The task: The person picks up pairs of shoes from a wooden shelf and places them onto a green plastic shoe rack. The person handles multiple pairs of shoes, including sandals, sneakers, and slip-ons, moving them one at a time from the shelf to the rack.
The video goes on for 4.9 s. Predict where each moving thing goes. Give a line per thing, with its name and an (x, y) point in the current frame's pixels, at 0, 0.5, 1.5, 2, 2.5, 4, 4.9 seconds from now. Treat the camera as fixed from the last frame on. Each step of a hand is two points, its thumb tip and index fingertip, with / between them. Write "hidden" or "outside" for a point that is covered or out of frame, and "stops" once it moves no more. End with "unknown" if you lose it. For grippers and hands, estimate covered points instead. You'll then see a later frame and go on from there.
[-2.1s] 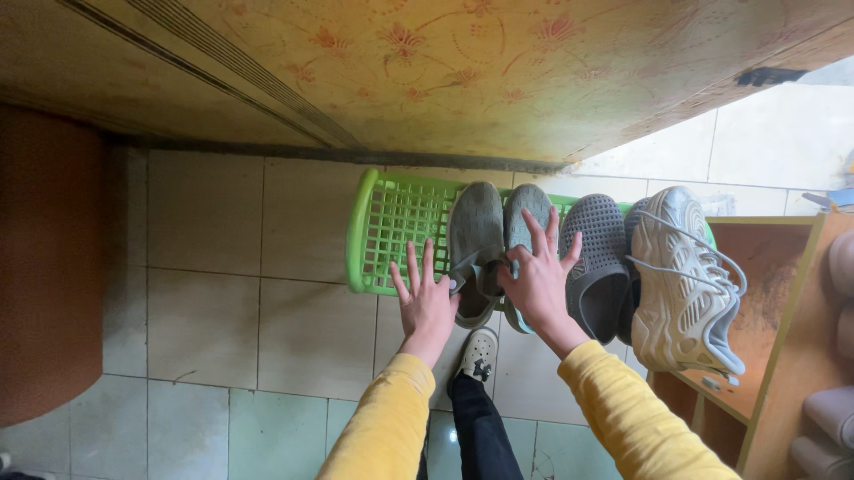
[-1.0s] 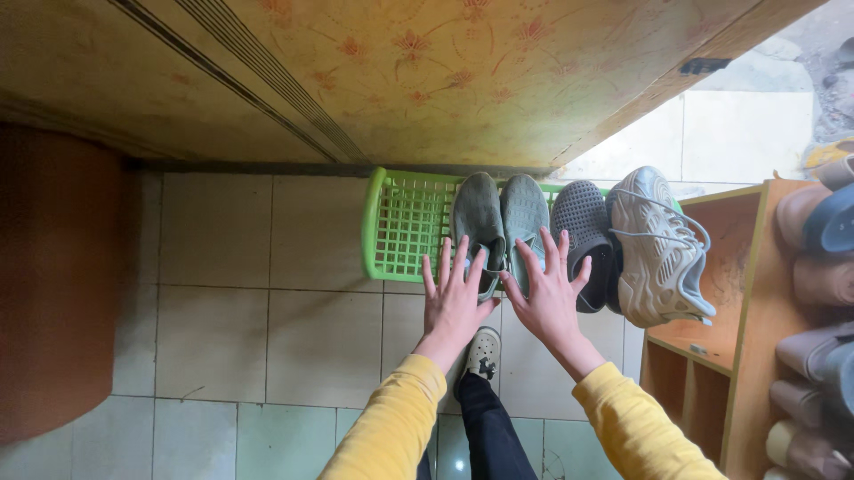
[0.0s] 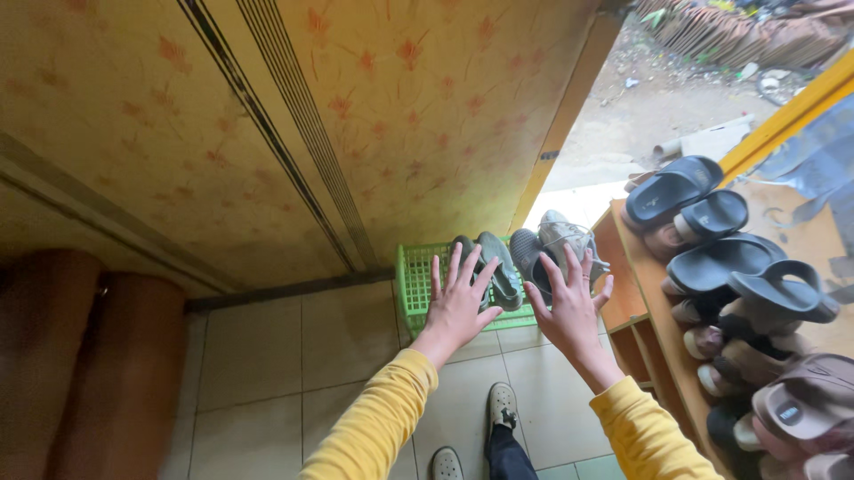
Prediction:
left hand: (501, 312)/(496, 258) (563, 339)/(574, 282) outside outside outside outside outside
right hand: (526, 287)/(543, 256) (629, 338)/(660, 304) outside outside outside outside outside

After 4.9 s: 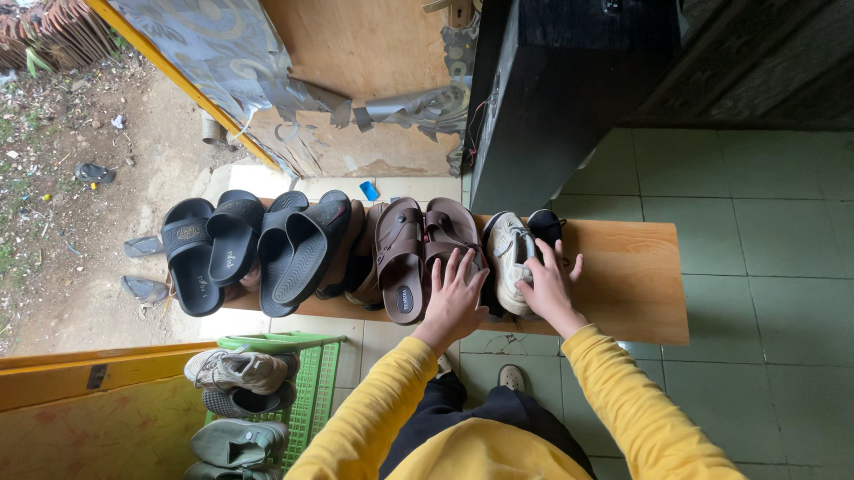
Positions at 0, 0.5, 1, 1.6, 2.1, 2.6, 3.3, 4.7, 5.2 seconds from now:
off-white lace-up sneaker: (511, 261) (527, 281) (559, 317) (592, 377) (567, 410) (466, 466) outside (191, 417) (186, 406)
left hand: (485, 312)/(484, 268) (514, 325)/(514, 278) (558, 356)/(562, 303) (584, 407)/(583, 357) (565, 435)/(556, 391) outside/(461, 453) outside (251, 449)/(205, 444) (252, 453)/(210, 450)
right hand: (515, 285)/(525, 270) (531, 305)/(541, 290) (559, 340)/(567, 320) (589, 395)/(590, 370) (569, 431)/(562, 398) outside/(470, 458) outside (243, 405)/(227, 409) (237, 393)/(224, 397)

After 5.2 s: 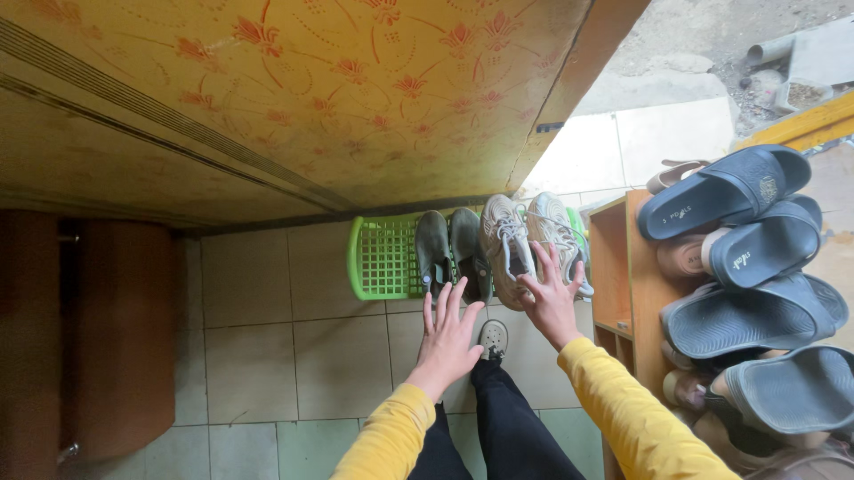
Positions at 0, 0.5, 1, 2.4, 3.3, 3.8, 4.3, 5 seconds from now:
off-white lace-up sneaker: (507, 248) (498, 244) (498, 236) (509, 233) (501, 245) (486, 268) stops
left hand: (482, 350)/(480, 304) (470, 354)/(464, 308) (467, 358)/(459, 315) (462, 363)/(456, 325) (468, 370)/(462, 320) (497, 386)/(497, 322) (482, 442)/(499, 381) outside
right hand: (522, 295)/(520, 286) (511, 290)/(511, 286) (505, 281)/(505, 275) (501, 281)/(507, 274) (498, 302)/(505, 269) (529, 338)/(546, 304) (522, 425)/(553, 389) outside

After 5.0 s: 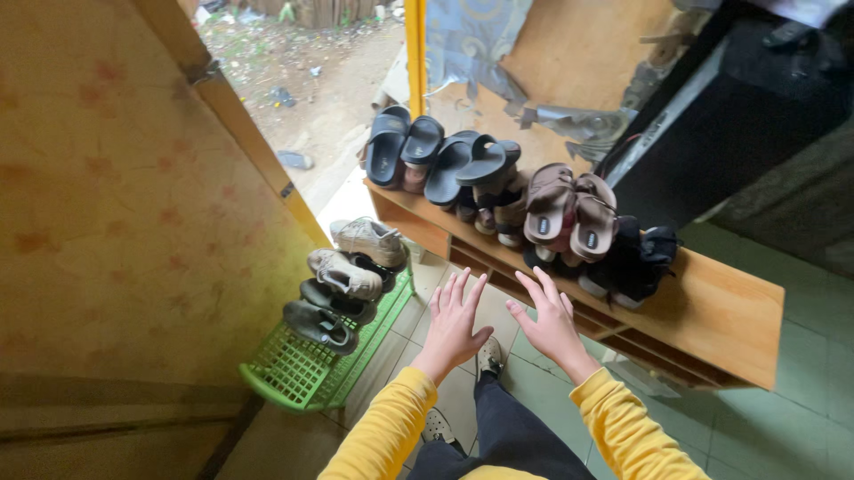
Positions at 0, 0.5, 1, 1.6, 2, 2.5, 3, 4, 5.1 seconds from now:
black sneaker with white sole: (646, 265) (646, 265) (646, 265) (646, 265) (646, 265) (639, 274) (636, 286) (603, 349) (434, 370)
left hand: (491, 332)/(482, 276) (564, 336)/(572, 279) (620, 338)/(632, 283) (628, 334)/(633, 284) (620, 330)/(625, 283) (607, 325)/(609, 281) (597, 327)/(597, 285) (586, 364)/(577, 313) (477, 405)/(463, 388)
right hand: (511, 306)/(520, 273) (594, 323)/(613, 295) (655, 323)/(672, 299) (640, 315)/(651, 291) (618, 311)/(632, 287) (611, 319)/(623, 302) (614, 334)/(622, 324) (602, 366)/(605, 353) (481, 400)/(468, 379)

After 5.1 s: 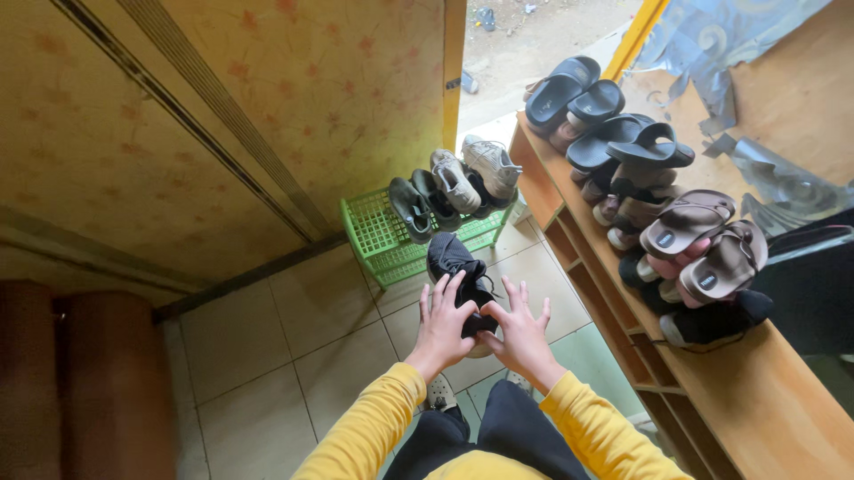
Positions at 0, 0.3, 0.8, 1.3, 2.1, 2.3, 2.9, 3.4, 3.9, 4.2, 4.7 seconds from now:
black sneaker with white sole: (462, 285) (438, 274) (405, 241) (392, 193) (403, 169) (414, 171) (423, 178) (421, 178) (415, 179) (402, 185) (402, 185)
left hand: (475, 337)/(475, 316) (454, 332)/(451, 308) (436, 288)/(425, 269) (414, 247)/(406, 217) (412, 234)/(399, 214) (412, 235)/(401, 216) (418, 237)/(407, 222) (413, 241)/(402, 227) (411, 242)/(400, 229) (411, 243)/(398, 225) (409, 201)/(385, 159)
right hand: (481, 338)/(484, 314) (469, 331)/(463, 304) (446, 286)/(432, 265) (427, 237)/(414, 220) (432, 210)/(423, 197) (438, 210)/(431, 197) (444, 226)/(439, 213) (440, 225)/(438, 215) (436, 233)/(428, 215) (436, 229)/(425, 209) (406, 175)/(405, 146)

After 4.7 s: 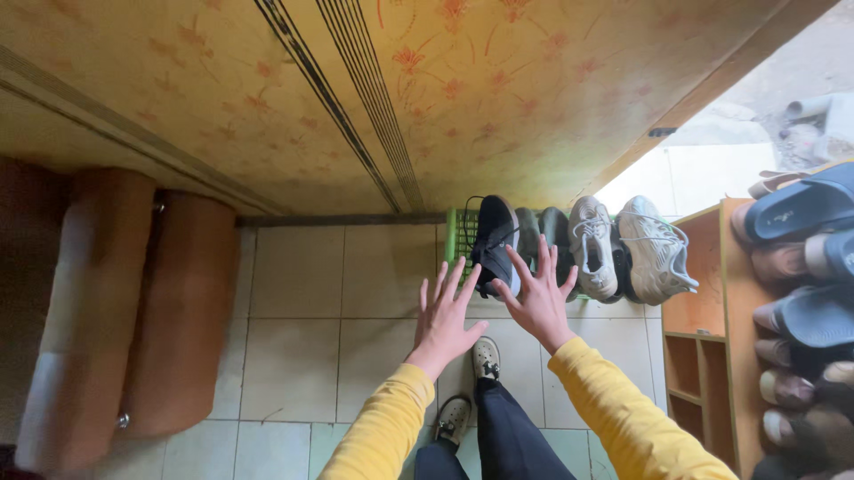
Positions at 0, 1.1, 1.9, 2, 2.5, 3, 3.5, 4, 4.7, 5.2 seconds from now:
left hand: (486, 325)/(477, 264) (583, 454)/(609, 376) outside outside outside outside outside outside outside outside
right hand: (495, 285)/(509, 247) (628, 429)/(680, 385) outside outside outside outside outside outside outside outside

